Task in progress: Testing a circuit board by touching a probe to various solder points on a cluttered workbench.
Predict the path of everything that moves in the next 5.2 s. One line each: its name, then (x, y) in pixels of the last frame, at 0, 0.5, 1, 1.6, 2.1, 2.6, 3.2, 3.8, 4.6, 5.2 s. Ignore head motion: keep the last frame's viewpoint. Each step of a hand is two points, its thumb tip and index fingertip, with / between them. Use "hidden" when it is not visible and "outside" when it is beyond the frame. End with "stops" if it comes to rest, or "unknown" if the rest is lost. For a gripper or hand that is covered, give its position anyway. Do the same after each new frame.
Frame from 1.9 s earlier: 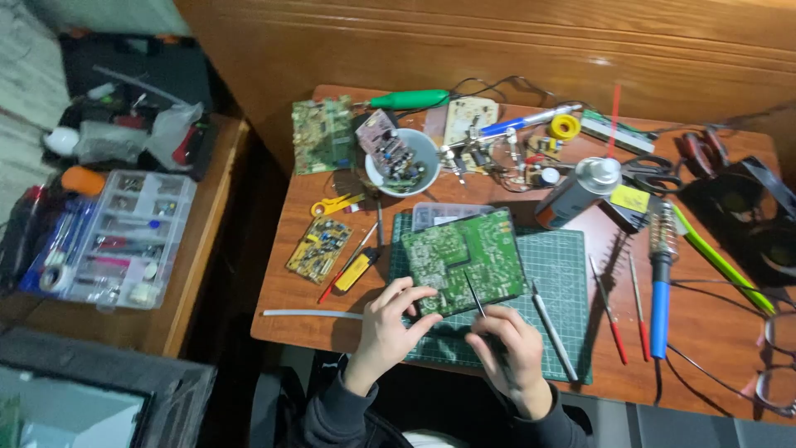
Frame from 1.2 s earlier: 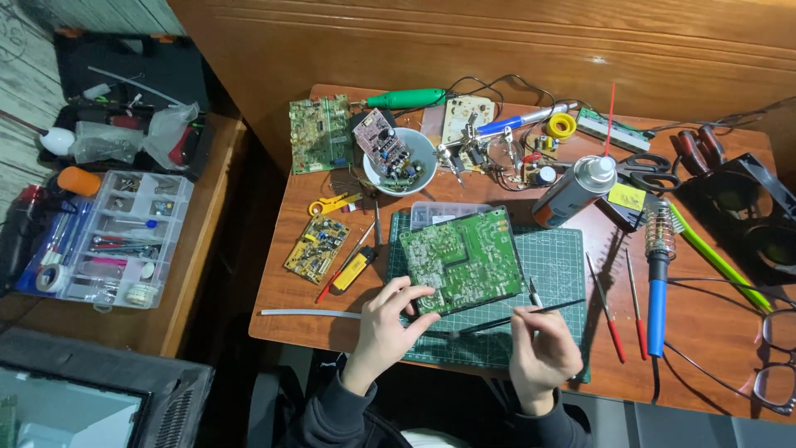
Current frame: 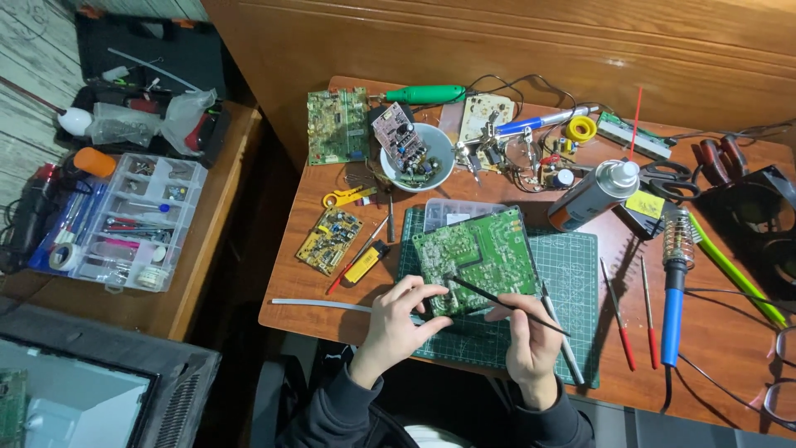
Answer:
thin black brush-like probe: (509, 306) (521, 314) (518, 312) (527, 330) (526, 313) (528, 317) (524, 312) (529, 314) (540, 319) (536, 317)
right hand: (518, 311)/(501, 297) (529, 318)/(510, 307) (529, 322)/(512, 304) (545, 335)/(516, 329) (536, 319)/(517, 300) (540, 319)/(515, 305) (522, 310)/(502, 295) (528, 307)/(511, 297) (534, 309)/(513, 310) (533, 315)/(513, 304)

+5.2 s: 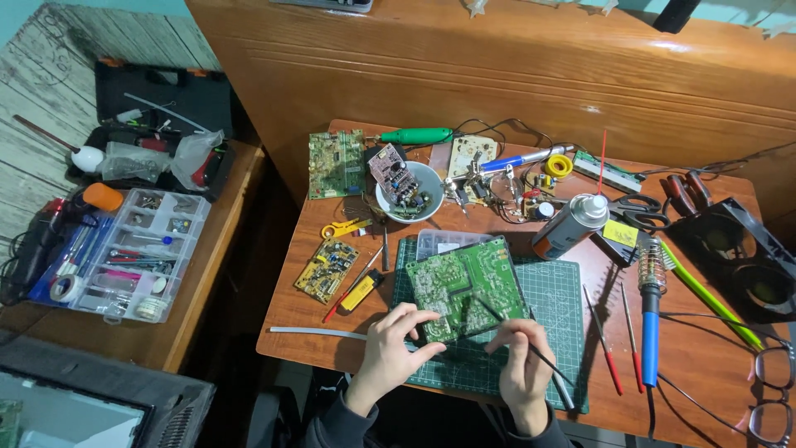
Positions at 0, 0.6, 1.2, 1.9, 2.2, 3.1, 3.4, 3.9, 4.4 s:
thin black brush-like probe: (522, 340) (523, 341) (522, 341) (508, 341) (507, 345) (512, 343) stops
left hand: (442, 345)/(437, 318) (442, 345)/(438, 318) (438, 338)/(439, 321) (430, 331)/(433, 307) (435, 332)/(432, 302) (434, 331)/(432, 309) stops
right hand: (519, 337)/(501, 328) (519, 332)/(501, 330) (522, 333)/(501, 328) (507, 334)/(489, 328) (506, 334)/(485, 333) (505, 333)/(483, 324) (506, 333)/(485, 325) (498, 332)/(475, 331) (505, 334)/(480, 344)

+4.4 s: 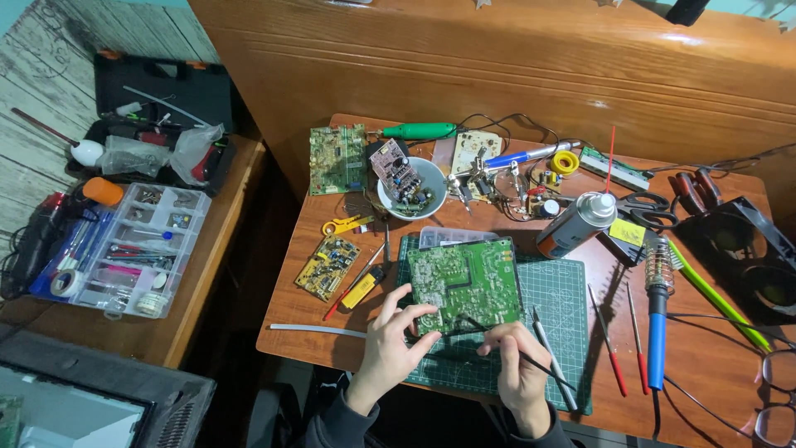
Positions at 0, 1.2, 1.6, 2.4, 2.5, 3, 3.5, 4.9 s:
thin black brush-like probe: (517, 351) (524, 349) (521, 344) (535, 347) stops
right hand: (508, 335)/(483, 345) (513, 331)/(489, 332) (508, 328)/(490, 321) (526, 330)/(501, 333) (520, 330)/(504, 324) (511, 330)/(494, 327) (515, 334)/(493, 333) (517, 332)/(496, 338)

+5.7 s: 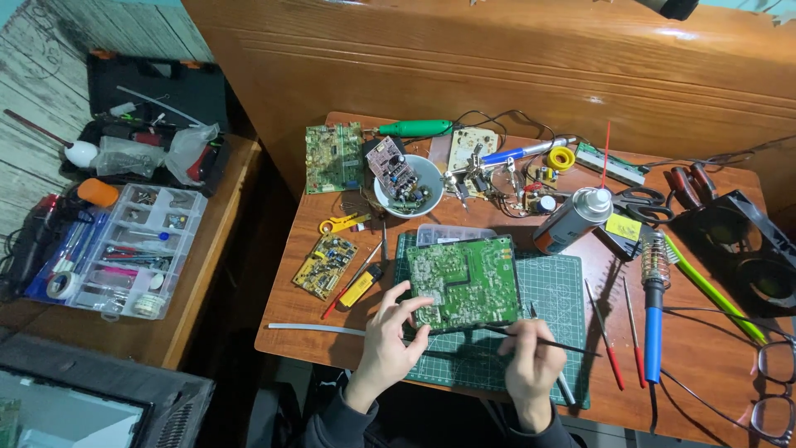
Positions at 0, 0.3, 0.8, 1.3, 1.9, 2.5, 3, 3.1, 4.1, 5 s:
right hand: (528, 325)/(506, 334) (514, 328)/(493, 335) (522, 326)/(505, 332) (509, 326)/(490, 334) (514, 326)/(495, 326) (520, 325)/(500, 331) (509, 324)/(492, 331) (506, 324)/(494, 322) (513, 328)/(491, 331) (521, 330)/(498, 336)

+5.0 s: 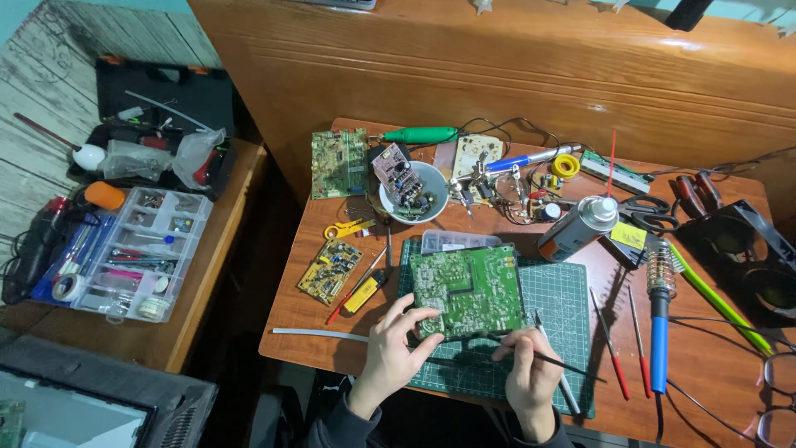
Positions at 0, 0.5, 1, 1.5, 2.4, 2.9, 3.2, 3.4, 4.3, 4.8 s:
thin black brush-like probe: (544, 357) (528, 350) (529, 350) stops
right hand: (526, 339)/(503, 344) (514, 332)/(497, 335) (516, 336)/(495, 340) (512, 334)/(492, 339) (519, 340)/(492, 360) (518, 338)/(494, 360) (515, 338)/(492, 352) (512, 338)/(493, 336) stops

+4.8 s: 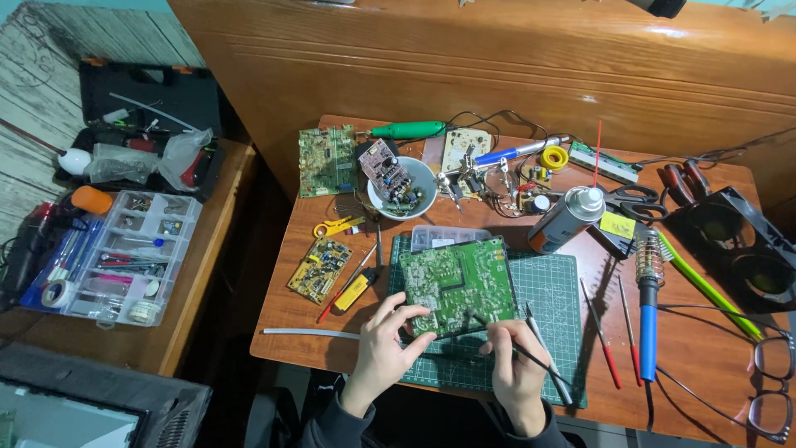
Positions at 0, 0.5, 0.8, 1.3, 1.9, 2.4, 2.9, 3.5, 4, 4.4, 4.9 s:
thin black brush-like probe: (521, 348) (513, 341) (519, 347) (508, 340) (512, 341) (503, 333) (500, 339) (515, 346) (502, 335) (507, 335) (500, 343)
right hand: (503, 328)/(487, 333) (498, 327)/(486, 323) (504, 332)/(496, 330) (503, 333)/(484, 324) (514, 338)/(489, 331) (506, 338)/(484, 325) (498, 339)/(480, 325) (518, 342)/(489, 338) (498, 333)/(481, 319) (509, 333)/(489, 322) (495, 339)/(479, 329)

